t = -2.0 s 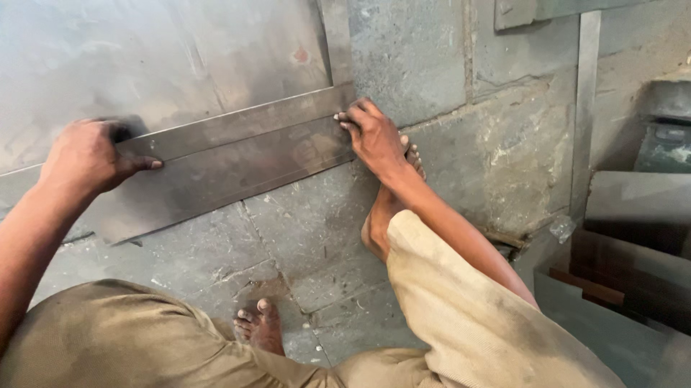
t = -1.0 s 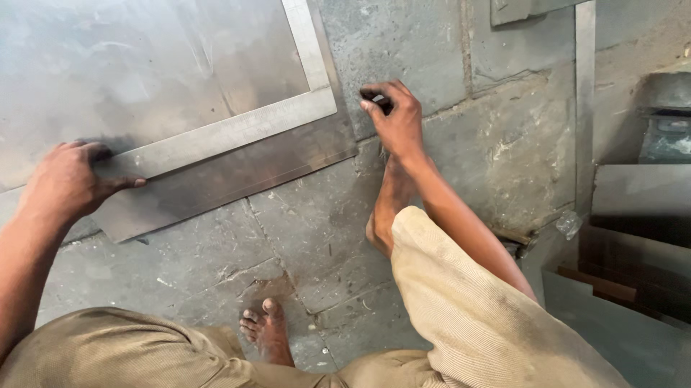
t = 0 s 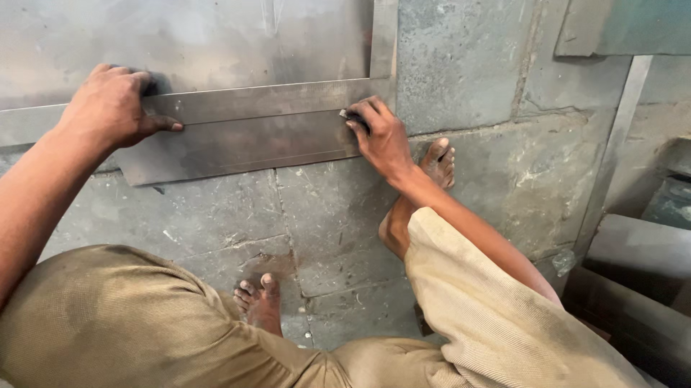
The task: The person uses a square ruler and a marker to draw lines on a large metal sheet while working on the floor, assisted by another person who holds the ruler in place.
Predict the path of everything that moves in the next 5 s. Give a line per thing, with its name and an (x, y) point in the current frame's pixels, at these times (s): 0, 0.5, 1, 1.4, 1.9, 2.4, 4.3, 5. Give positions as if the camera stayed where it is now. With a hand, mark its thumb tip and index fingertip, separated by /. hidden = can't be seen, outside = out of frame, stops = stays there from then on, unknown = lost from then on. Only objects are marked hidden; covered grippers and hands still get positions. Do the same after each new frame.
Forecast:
L-shaped steel square ruler: (221, 106) (224, 107) (220, 106) (224, 105) (212, 51) outside outside outside
small black marker: (353, 116) (351, 115) (348, 120) (343, 115) (403, 135) (420, 101) (398, 128) (398, 125)
left hand: (178, 129)/(154, 89) (179, 129)/(155, 91) (177, 129)/(152, 87) (179, 128)/(158, 87) (176, 89)/(131, 58) (369, 21)/outside outside outside
right hand: (351, 124)/(350, 110) (353, 119)/(355, 113) (346, 124)/(345, 113) (344, 120)/(346, 113) (398, 139)/(399, 130) (399, 112)/(417, 102) (372, 140)/(401, 120) (371, 142)/(399, 114)

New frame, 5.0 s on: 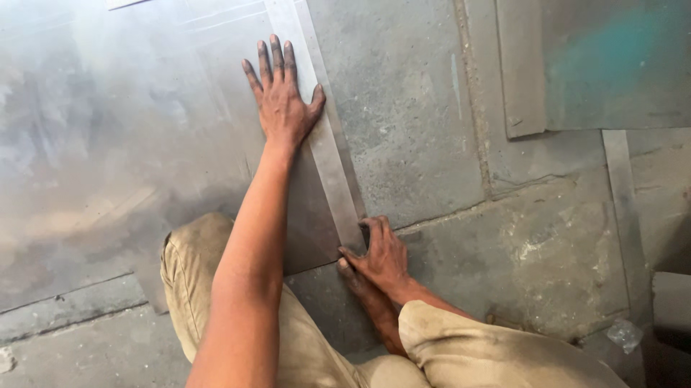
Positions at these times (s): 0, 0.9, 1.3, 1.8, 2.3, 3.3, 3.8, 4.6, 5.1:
L-shaped steel square ruler: (310, 92) (317, 114) (319, 115) (307, 72) (304, 70) (307, 78) (280, 104) (269, 121) (266, 123)
small black marker: (365, 232) (366, 234) (365, 234) (388, 104) outside (375, 257) (379, 222) hidden hidden
left hand: (321, 88)/(285, 42) (322, 85)/(293, 48) (322, 86)/(292, 47) (323, 84)/(290, 36) (323, 86)/(290, 36) (322, 85)/(292, 40) (331, 111)/(310, 61) (285, 122)/(249, 79) (282, 119)/(244, 77)
right hand: (342, 251)/(364, 223) (343, 249)/(364, 221) (344, 249)/(364, 222) (390, 112)/(387, 94) (312, 3)/outside (391, 268)/(374, 244) (390, 241)/(387, 219) (301, 275)/(327, 255) (309, 282)/(331, 266)

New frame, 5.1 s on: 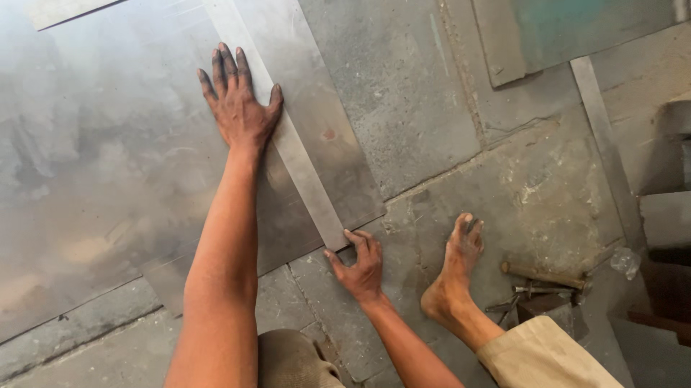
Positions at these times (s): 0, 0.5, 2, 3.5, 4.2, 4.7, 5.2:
L-shaped steel square ruler: (262, 92) (261, 79) (271, 99) (252, 70) (266, 90) (266, 106) (263, 104)
small black marker: hidden hidden hidden outside (312, 137) (361, 232) (338, 241)
left hand: (277, 88)/(234, 48) (280, 86)/(238, 49) (282, 94)/(242, 58) (283, 114)/(250, 81) (283, 120)/(256, 87) (291, 123)/(252, 90) (287, 123)/(247, 92)
right hand: (327, 253)/(347, 232) (325, 248)/(346, 230) (326, 247)/(346, 228) outside (331, 169)/(317, 139) (359, 242)/(361, 226) (321, 253)/(341, 231)

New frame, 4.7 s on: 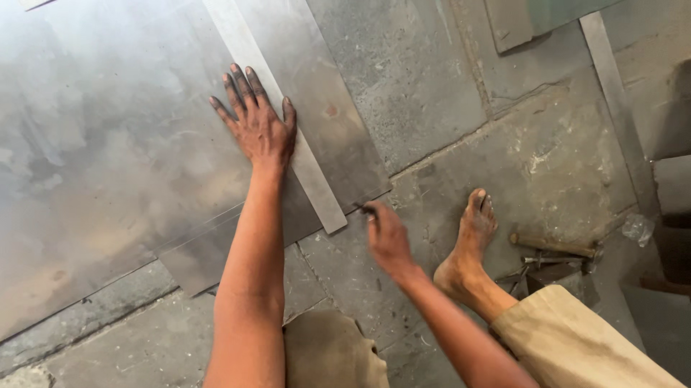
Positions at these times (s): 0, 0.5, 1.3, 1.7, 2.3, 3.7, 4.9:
L-shaped steel square ruler: (261, 84) (258, 82) (252, 76) (261, 85) (254, 77) (239, 53) (245, 76)
small black marker: (364, 209) (341, 218) (339, 217) (339, 217) (339, 217) (329, 107) (293, 126)
left hand: (288, 101)/(246, 68) (284, 101)/(241, 70) (281, 101)/(240, 68) (282, 102)/(241, 69) (282, 100)/(240, 68) (275, 96)/(239, 67) (270, 99)/(238, 71)
right hand: (362, 218)/(364, 203) (326, 231)/(344, 209) (323, 230)/(342, 207) (324, 230)/(342, 208) (324, 230)/(341, 207) (332, 116)/(331, 108) (312, 143)/(292, 116)

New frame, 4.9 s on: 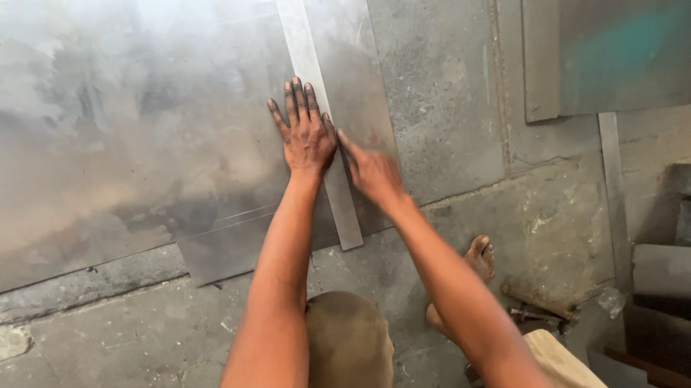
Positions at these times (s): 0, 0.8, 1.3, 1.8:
L-shaped steel square ruler: (313, 92) (196, 211) (145, 313) outside
small black marker: (343, 145) (349, 235) (232, 145) outside
left hand: (327, 116)/(306, 85) (219, 281)/(170, 268) outside (231, 380)/outside
right hand: (356, 165)/(345, 137) (349, 241)/(353, 232) (284, 279)/(274, 270) outside

